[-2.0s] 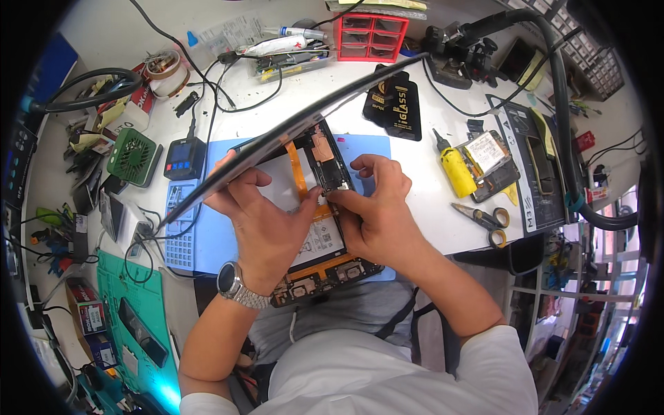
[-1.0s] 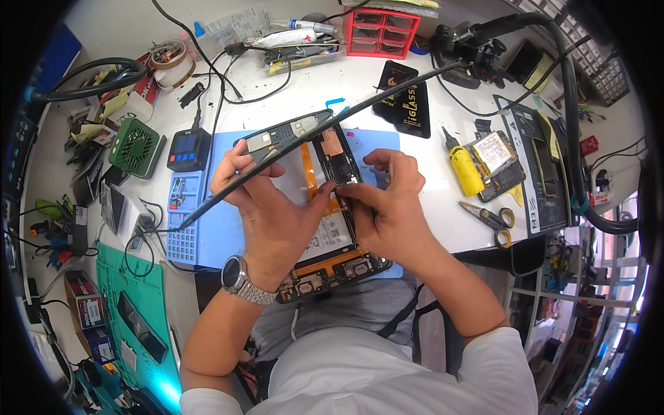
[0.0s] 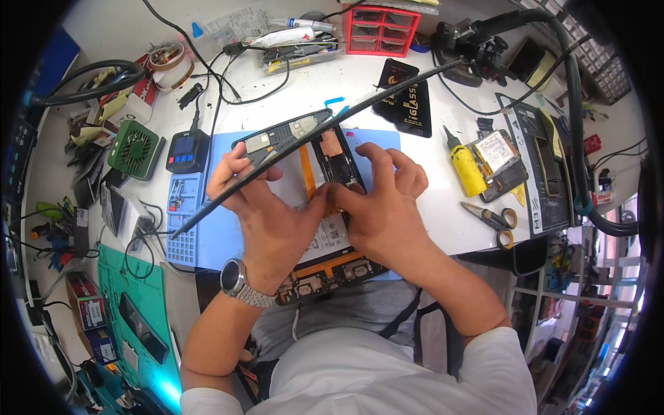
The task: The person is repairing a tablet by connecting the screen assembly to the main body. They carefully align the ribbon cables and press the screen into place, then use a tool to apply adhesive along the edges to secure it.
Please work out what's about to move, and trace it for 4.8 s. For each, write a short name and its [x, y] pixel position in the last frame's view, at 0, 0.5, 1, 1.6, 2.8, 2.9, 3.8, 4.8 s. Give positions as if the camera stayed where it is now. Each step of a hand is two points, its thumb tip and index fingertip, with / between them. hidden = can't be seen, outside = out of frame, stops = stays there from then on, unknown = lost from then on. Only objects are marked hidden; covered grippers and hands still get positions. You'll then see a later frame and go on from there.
black tablet screen panel: [306, 139] [312, 149] [314, 145] [307, 142] [346, 181] [346, 180] [321, 167] [326, 193]
left hand: [309, 189]/[255, 149] [308, 193]/[255, 153] [309, 192]/[257, 150] [309, 191]/[255, 152] [301, 215]/[293, 207] [302, 213]/[293, 205] [274, 196]/[256, 164] [289, 206]/[257, 167]
right hand: [355, 207]/[337, 196] [363, 203]/[346, 193] [365, 204]/[346, 193] [365, 201]/[346, 192] [212, 282]/[190, 267] [210, 264]/[192, 249] [156, 277]/[149, 265] [361, 190]/[355, 159]

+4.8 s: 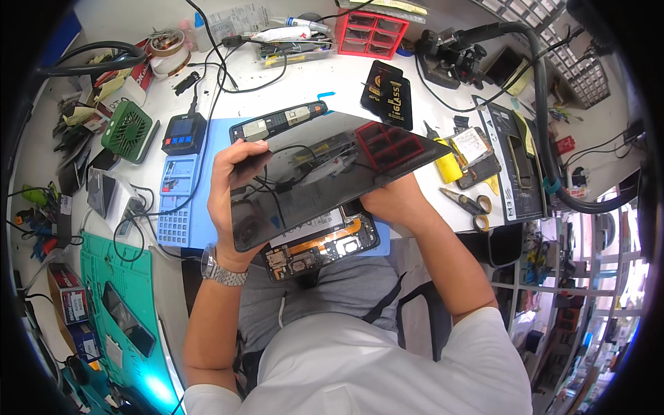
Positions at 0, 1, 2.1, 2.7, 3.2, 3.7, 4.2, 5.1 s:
left hand: [286, 184]/[259, 146] [271, 181]/[258, 149] [255, 177]/[255, 147] [277, 182]/[255, 147] [269, 181]/[251, 150] [265, 181]/[249, 150] [264, 179]/[259, 154] [272, 179]/[262, 150]
right hand: [350, 175]/[345, 146] [385, 185]/[382, 171] [374, 188]/[365, 161] [388, 216]/[381, 206] [392, 204]/[385, 201] [388, 192]/[388, 186] [378, 191]/[383, 187] [385, 179]/[383, 169]

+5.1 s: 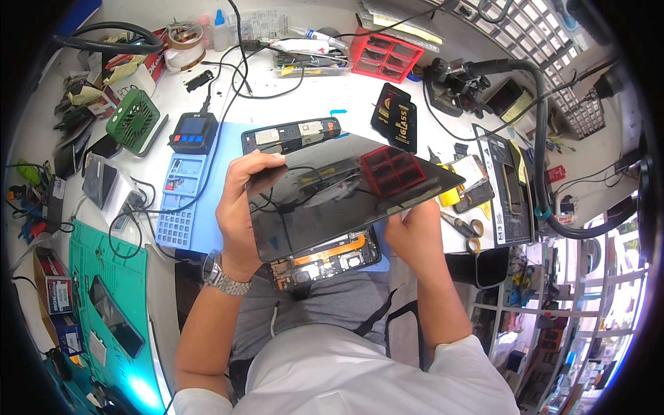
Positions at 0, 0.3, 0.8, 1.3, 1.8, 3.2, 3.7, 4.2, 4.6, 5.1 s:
left hand: [284, 189]/[278, 160] [291, 192]/[279, 159] [291, 192]/[280, 159] [280, 187]/[274, 159] [274, 184]/[272, 159] [304, 203]/[280, 164] [307, 204]/[282, 166] [285, 191]/[278, 164] [260, 181]/[272, 160] [259, 181]/[272, 161]
right hand: [387, 199]/[386, 189] [377, 197]/[371, 187] [374, 197]/[369, 184] [371, 200]/[367, 186] [371, 199]/[368, 181] [345, 211]/[354, 190] [343, 215]/[353, 193] [375, 193]/[371, 167] [381, 194]/[380, 166] [386, 195]/[385, 171]

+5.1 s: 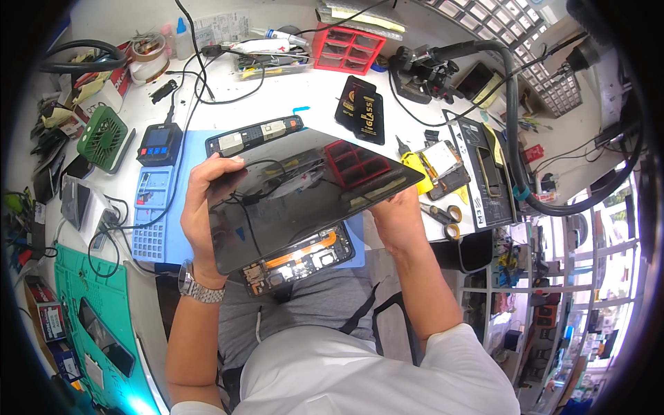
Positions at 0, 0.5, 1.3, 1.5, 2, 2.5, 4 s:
left hand: [223, 187]/[235, 165] [235, 190]/[237, 167] [260, 200]/[245, 174] [262, 200]/[244, 170] [265, 202]/[242, 168] [265, 202]/[243, 168] [256, 198]/[244, 175]
right hand: [355, 189]/[353, 165] [351, 193]/[348, 171] [335, 211]/[325, 193] [329, 211]/[320, 197] [332, 220]/[320, 206] [334, 220]/[320, 206] [342, 202]/[339, 165]

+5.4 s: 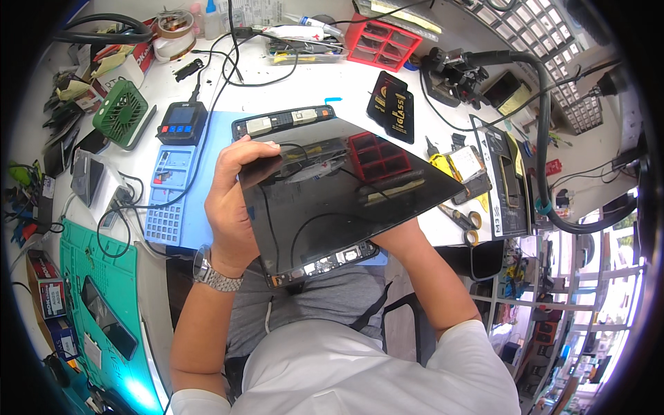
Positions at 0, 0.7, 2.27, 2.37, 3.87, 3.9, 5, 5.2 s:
grey precision screwdriver: hidden hidden hidden hidden [337, 32] [339, 32] [261, 75] [204, 86]
left hand: [295, 192]/[275, 155] [295, 192]/[276, 156] [295, 192]/[284, 165] [300, 196]/[286, 181] [292, 210]/[283, 215] [293, 210]/[283, 215] [302, 209]/[297, 202] [300, 207]/[298, 197]
right hand: [349, 209]/[350, 182] [345, 230]/[346, 200] [431, 132]/[428, 124] [425, 114]/[419, 106] [346, 25]/[344, 23] [345, 27]/[344, 26] [225, 86]/[231, 80] [192, 110]/[192, 79]

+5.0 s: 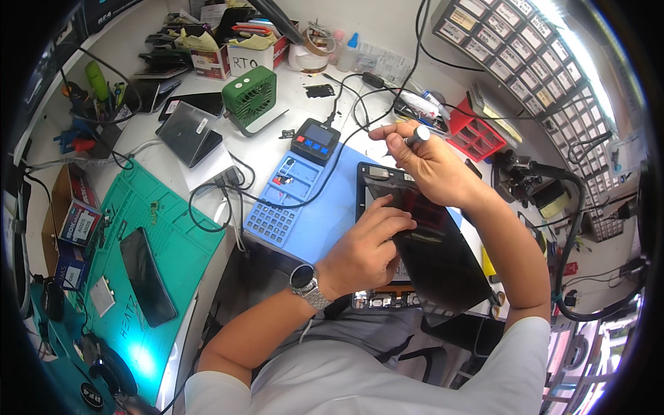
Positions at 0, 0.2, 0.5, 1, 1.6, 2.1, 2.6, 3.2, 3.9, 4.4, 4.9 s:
black tablet screen panel: [432, 247] [430, 245] [436, 258] [436, 258] [433, 246] [426, 231] [415, 210] [419, 218] [417, 217] [425, 220] [425, 221]
grey precision screwdriver: [410, 141] [363, 126] [322, 136] [318, 140] [477, 120] [509, 269] [457, 250] [466, 249] [462, 253] [457, 247] [451, 245]
left hand: [394, 253]/[397, 247] [394, 251]/[400, 244] [395, 252]/[400, 244] [392, 253]/[397, 246] [394, 247]/[397, 228] [390, 240]/[403, 205] [396, 239]/[394, 198] [410, 255]/[412, 217] [410, 251]/[410, 217] [417, 250]/[419, 219] [414, 248]/[420, 217]
right hand: [385, 138]/[378, 129] [346, 141]/[351, 112] [319, 151]/[317, 120] [317, 153]/[312, 123] [497, 120]/[519, 84] [524, 265]/[526, 252] [431, 258]/[465, 232] [455, 249]/[485, 239] [449, 253]/[480, 241] [443, 252]/[477, 235] [438, 252]/[468, 230]

